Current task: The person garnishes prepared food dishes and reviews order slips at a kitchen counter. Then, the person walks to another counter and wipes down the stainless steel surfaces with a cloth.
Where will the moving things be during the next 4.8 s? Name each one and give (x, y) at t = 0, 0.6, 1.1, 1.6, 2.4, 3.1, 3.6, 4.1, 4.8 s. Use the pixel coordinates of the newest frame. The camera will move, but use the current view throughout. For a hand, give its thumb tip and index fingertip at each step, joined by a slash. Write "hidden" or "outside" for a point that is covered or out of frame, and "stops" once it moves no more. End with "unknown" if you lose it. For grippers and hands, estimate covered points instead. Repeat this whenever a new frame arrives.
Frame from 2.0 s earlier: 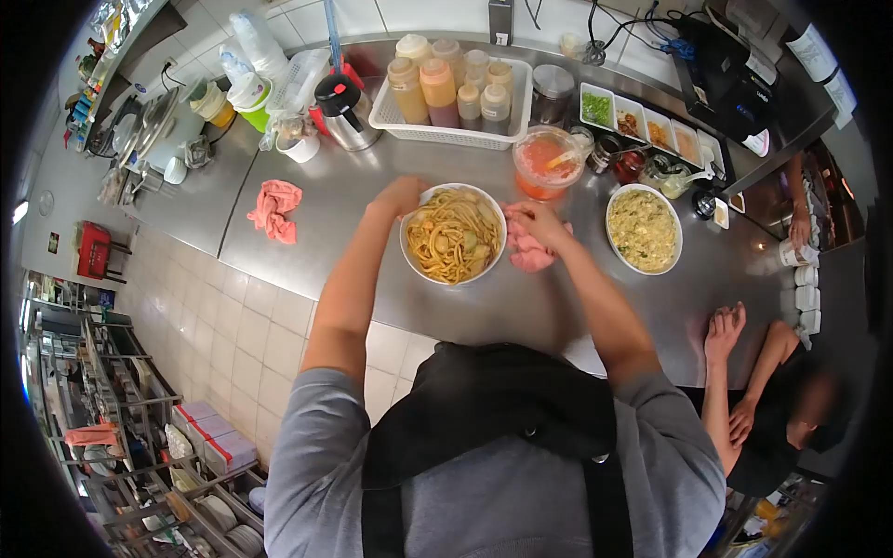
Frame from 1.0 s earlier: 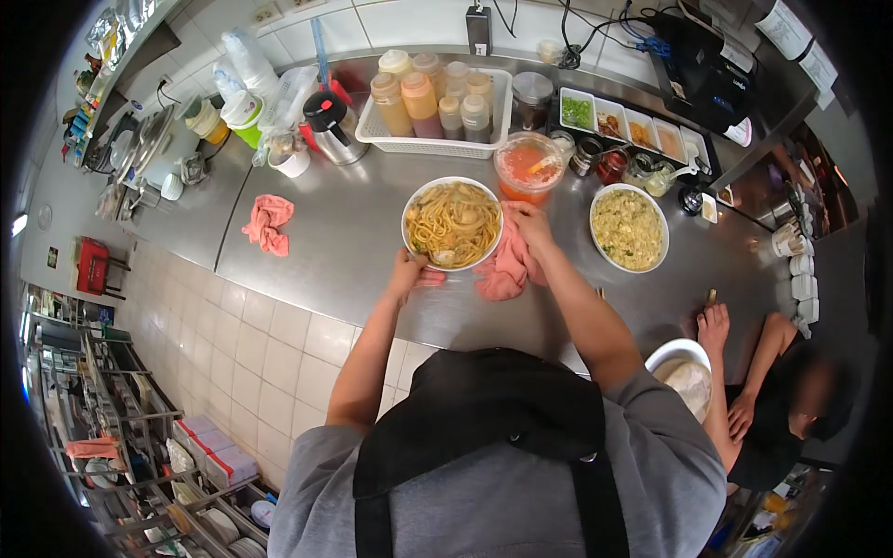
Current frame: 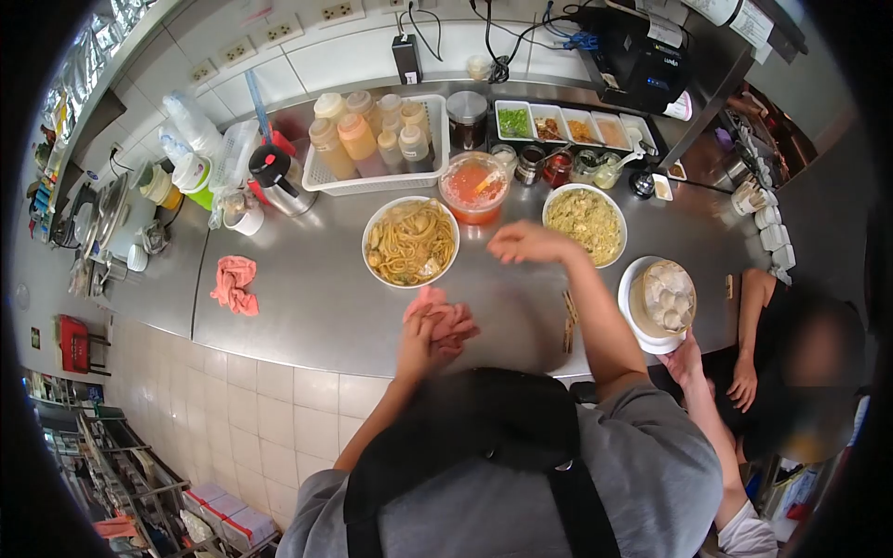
pink cloth: (441, 322) (391, 328) (391, 328) (390, 328) (389, 330) (391, 327) (391, 327) (392, 315) (397, 314)
small metal spoon: hidden hidden hidden (541, 127) (454, 157) (551, 127) (558, 132) (491, 145) hidden
left hand: (447, 340)/(445, 316) (399, 338)/(382, 320) (405, 337)/(382, 318) (405, 338)/(382, 319) (399, 340)/(383, 320) (399, 337)/(383, 315) (408, 338)/(382, 317) (399, 325)/(387, 303) (394, 328)/(390, 301)
right hand: (495, 247)/(494, 249) (520, 135)/(529, 132) (524, 116)/(525, 117) (540, 116)/(547, 116) (484, 159)/(484, 160) (556, 124)/(564, 122) (566, 125)/(573, 131) (518, 142)/(508, 140) (530, 131)/(529, 132)

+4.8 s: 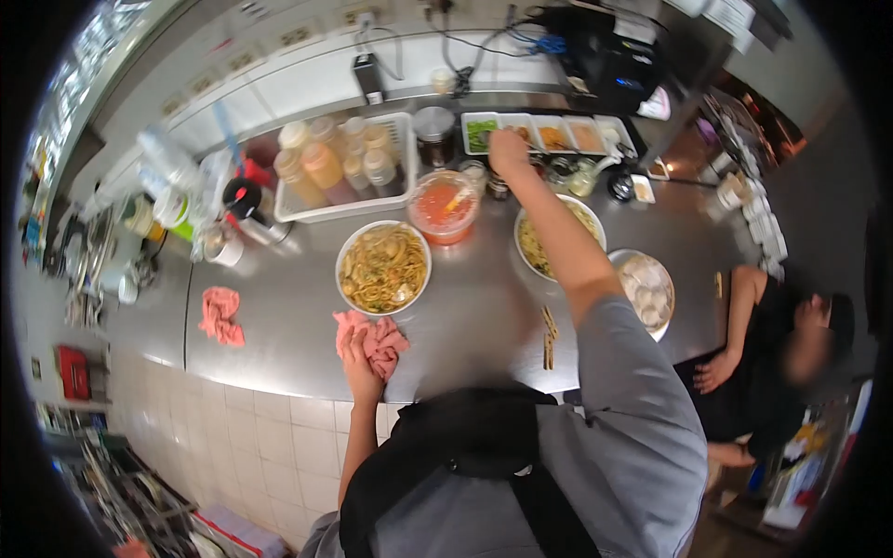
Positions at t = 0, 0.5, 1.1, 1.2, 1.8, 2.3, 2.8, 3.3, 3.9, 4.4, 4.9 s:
small squeeze bottle of dark sauce: (356, 173) (356, 173) (349, 166) (349, 158) (351, 176) (674, 288) (693, 322) (694, 332) (682, 324) (680, 293) (550, 277)
left hand: (371, 356)/(364, 330) (365, 360)/(365, 332) (362, 178)/(348, 159) (361, 170)/(352, 156) (366, 182)/(343, 152) (668, 324)/(681, 215) (592, 357)/(604, 328) (568, 344)/(573, 323) (555, 347)/(561, 327) (549, 332)/(553, 311) (557, 297)/(534, 253)
right hand: (497, 145)/(497, 145) (618, 250)/(617, 243) (665, 308)/(663, 302) (685, 329)/(684, 324) (692, 322)/(689, 314) (650, 322)/(689, 283) (699, 346)/(708, 318) (709, 350)/(709, 326) (696, 344)/(696, 319) (690, 309)/(691, 285) (561, 313)/(564, 259)

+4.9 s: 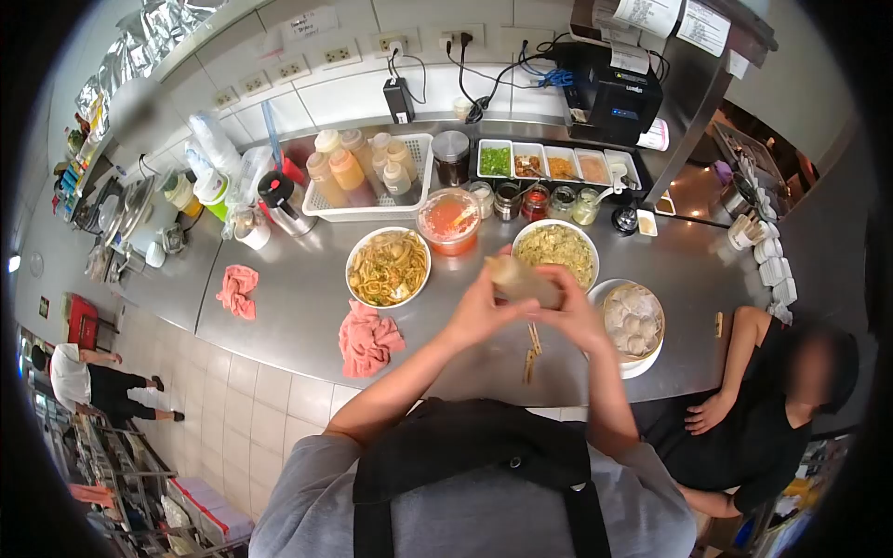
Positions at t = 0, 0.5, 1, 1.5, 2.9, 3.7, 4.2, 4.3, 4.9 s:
small squeeze bottle of dark sauce: (522, 282) (356, 174) (377, 178) stops
white paper order slip: hidden hidden hidden (559, 134) (507, 338) (507, 392) (499, 384) (476, 376) (429, 436)
white paper order slip: hidden hidden hidden hidden (481, 311) (480, 360) (473, 405) (467, 400) (409, 383)
left hand: (525, 299)/(510, 259) (371, 180)/(345, 159) (386, 160)/(370, 127) (508, 111)/(543, 114) (463, 347)/(462, 338) (480, 382)/(464, 350) (462, 399)/(455, 374) (447, 395)/(435, 371) (388, 411)/(364, 394)
right hand: (528, 316)/(537, 267) (591, 287)/(602, 259) (660, 71)/(665, 64) (581, 131)/(560, 120) (546, 337)/(544, 316) (512, 406)/(512, 373) (633, 371)/(629, 369) (618, 371)/(613, 371) (434, 425)/(432, 415)

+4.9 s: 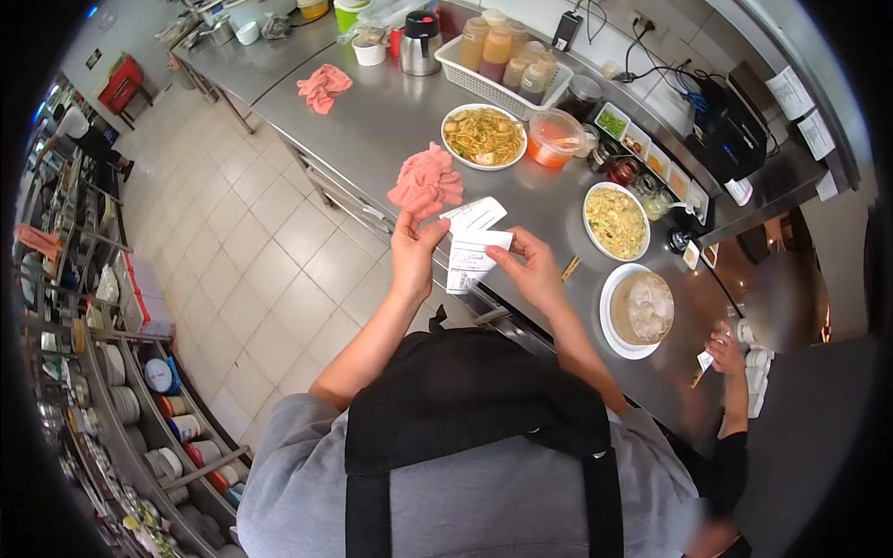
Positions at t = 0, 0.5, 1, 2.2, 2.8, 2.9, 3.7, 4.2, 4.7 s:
white paper order slip: (477, 261) (559, 182) (758, 53) (754, 43) hidden hidden hidden hidden hidden
white paper order slip: (474, 215) (392, 201) (419, 257) (448, 193) (396, 242) (395, 272) (192, 470) (179, 534) hidden
white paper order slip: hidden hidden hidden (506, 246) (441, 229) (409, 258) (177, 410) (136, 459) (167, 521)
left hand: (446, 222)/(431, 197) (374, 218)/(357, 216) (396, 265)/(405, 260) (440, 216)/(434, 194) (395, 269)/(394, 254) (388, 285)/(399, 273) (197, 480)/(197, 469) (188, 542)/(186, 538) unknown
right hand: (487, 254)/(488, 246) (571, 177)/(570, 169) (770, 50)/(799, 76) (516, 243)/(526, 229) (467, 230)/(458, 205) (431, 259)/(423, 228) (178, 404)/(179, 402) (132, 453)/(135, 452) (163, 515)/(165, 515)

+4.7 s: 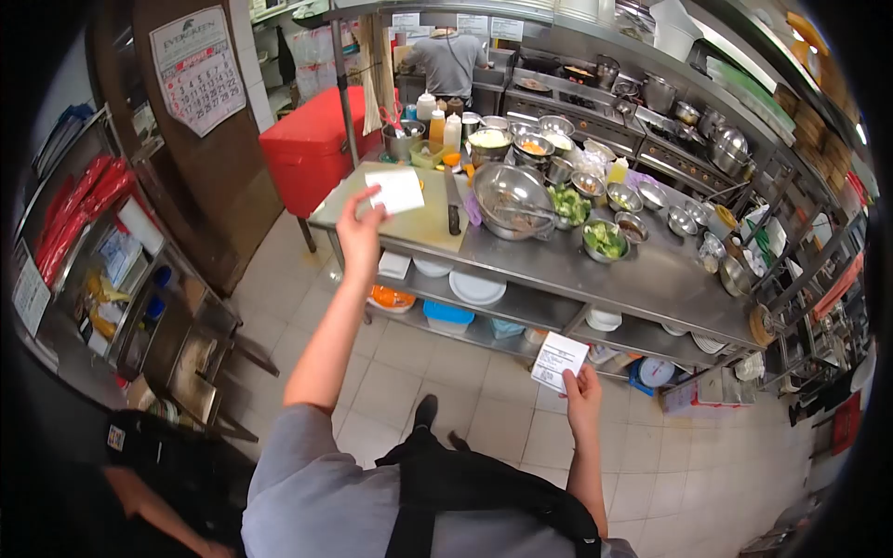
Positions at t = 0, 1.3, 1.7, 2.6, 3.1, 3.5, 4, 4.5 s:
white paper order slip: (395, 191) (445, 26) (410, 24) hidden hidden hidden hidden hidden
white paper order slip: (560, 361) (552, 438) (581, 434) (681, 409) (735, 430) (805, 400) (826, 398) (833, 374)
left hand: (380, 210)/(379, 191) (440, 26)/(438, 28) (407, 24)/(386, 31) (674, 406)/(683, 398) (727, 425)/(736, 428) (800, 390)/(803, 395) (822, 391)/(824, 394) (832, 371)/(831, 369)
right hand: (567, 372)/(567, 367) (544, 444)/(548, 446) (535, 455)/(540, 461) (682, 421)/(692, 419) (724, 455)/(729, 450) (669, 526)/(669, 524) (677, 535)/(675, 536) (835, 386)/(832, 385)

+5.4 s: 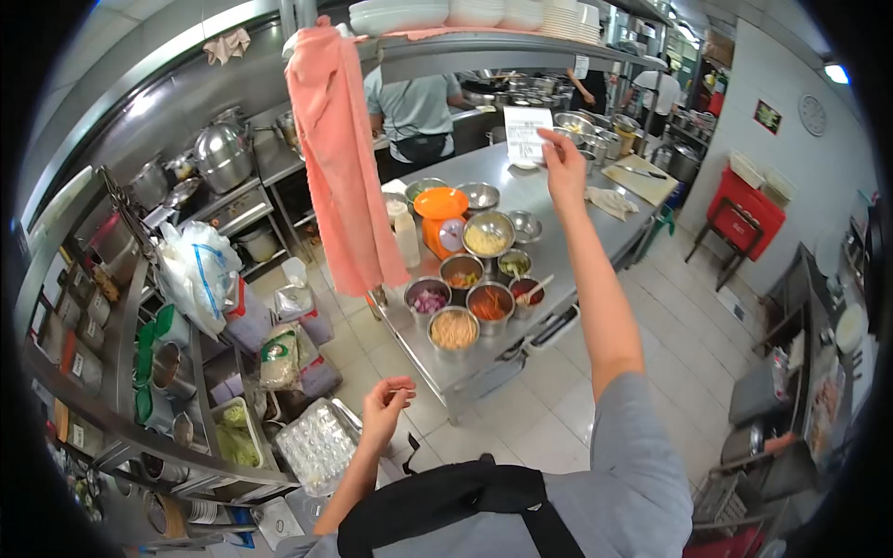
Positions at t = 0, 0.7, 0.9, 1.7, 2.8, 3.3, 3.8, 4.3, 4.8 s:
white paper order slip: (527, 135) (487, 65) hidden hidden hidden hidden hidden hidden hidden
left hand: (405, 391)/(406, 378) (447, 348)/(450, 341) (416, 366)/(416, 360) unknown
right hand: (545, 147)/(540, 133) (502, 74)/(519, 68) (449, 196)/(447, 190) outside unknown

